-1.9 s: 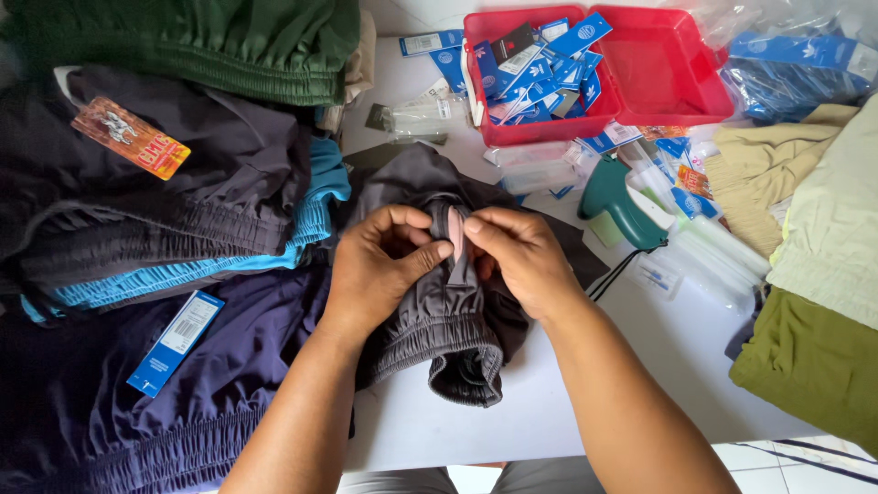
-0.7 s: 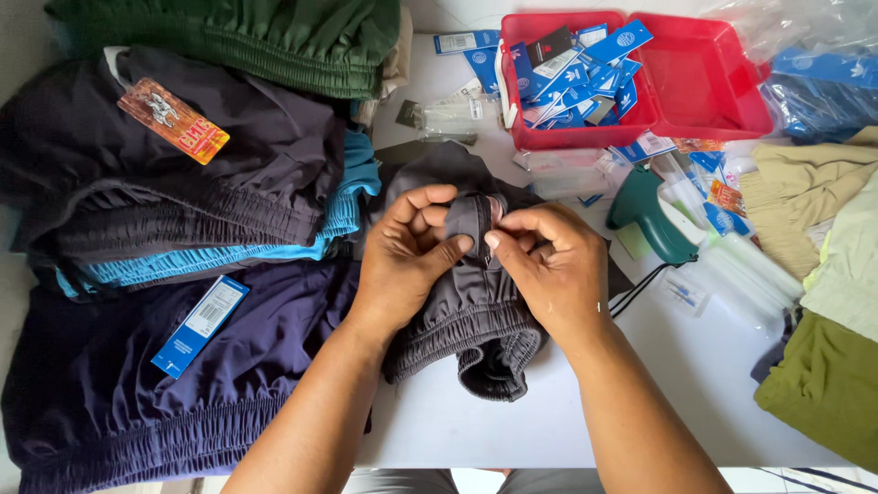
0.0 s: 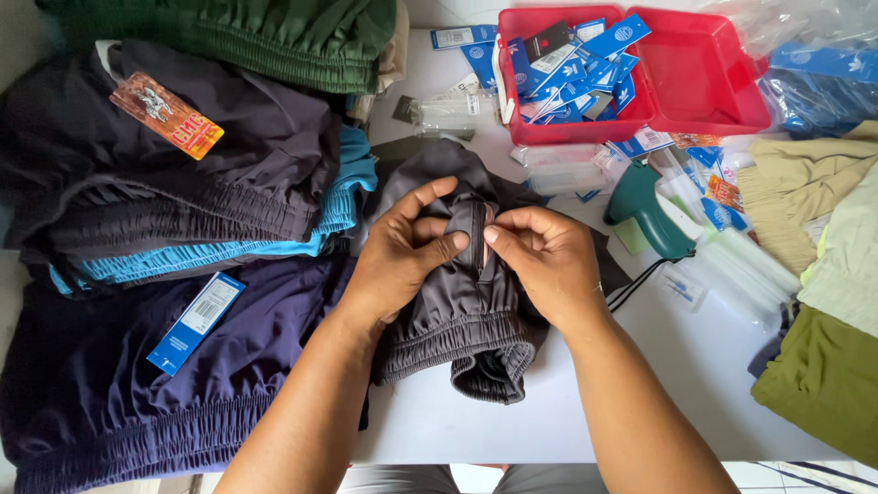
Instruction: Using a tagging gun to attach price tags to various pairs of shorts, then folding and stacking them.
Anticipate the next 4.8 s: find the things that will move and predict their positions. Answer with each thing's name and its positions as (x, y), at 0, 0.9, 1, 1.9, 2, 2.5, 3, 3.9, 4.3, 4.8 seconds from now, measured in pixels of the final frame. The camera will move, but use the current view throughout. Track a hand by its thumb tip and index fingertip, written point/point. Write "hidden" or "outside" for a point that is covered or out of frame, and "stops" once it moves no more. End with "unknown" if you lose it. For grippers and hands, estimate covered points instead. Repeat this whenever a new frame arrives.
left hand: (469, 250)/(454, 195) (476, 246)/(473, 237) (471, 243)/(473, 239) (466, 251)/(452, 190) (461, 245)/(444, 189) (468, 247)/(440, 193) (481, 252)/(469, 237) (463, 244)/(463, 247) (467, 252)/(460, 250) (453, 240)/(457, 252)
right hand: (488, 237)/(489, 232) (483, 238)/(482, 241) (481, 238)/(479, 240) (502, 227)/(498, 222) (513, 220)/(513, 228) (470, 260)/(489, 265) (496, 235)/(497, 229) (492, 236)/(498, 232) (481, 237)/(470, 230) (478, 240)/(472, 249)

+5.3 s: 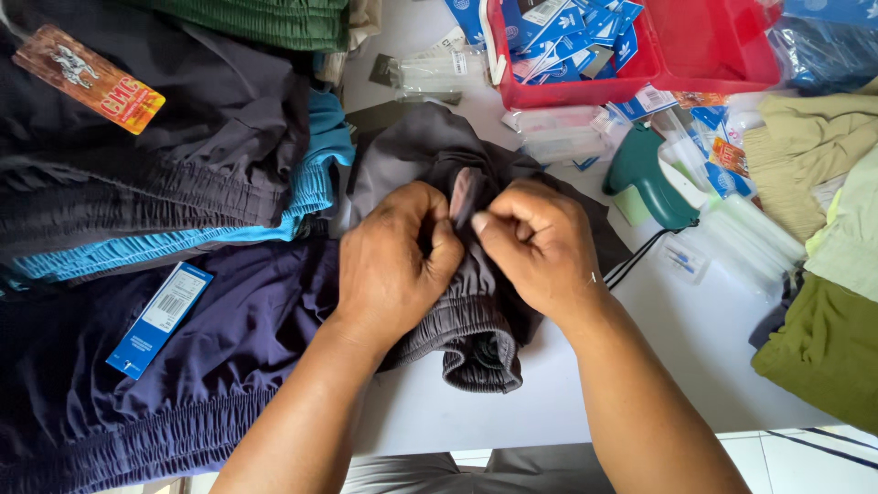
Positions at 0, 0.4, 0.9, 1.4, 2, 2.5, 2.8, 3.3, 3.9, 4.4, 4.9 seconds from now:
dark grey shorts: (464, 261) (469, 261) (471, 260) (468, 259) (466, 258) (464, 261) (468, 260) (464, 259) (434, 266) (429, 272) (439, 275)
left hand: (447, 230)/(443, 233) (445, 246)/(441, 248) (466, 225)/(464, 204) (471, 228)/(471, 211) (457, 221)/(457, 223) (462, 222)/(455, 223) (471, 228)/(467, 216) (458, 240)/(465, 236) (429, 224)/(436, 225) (414, 220)/(419, 223) (432, 214)/(437, 223)
right hand: (476, 220)/(485, 229) (479, 203)/(474, 195) (499, 200)/(487, 222) (502, 197)/(490, 223) (505, 206)/(486, 214) (480, 208)/(477, 205) (482, 211)/(485, 213) (471, 224)/(474, 221) (463, 248)/(448, 235) (515, 214)/(520, 177) (518, 211)/(534, 194)

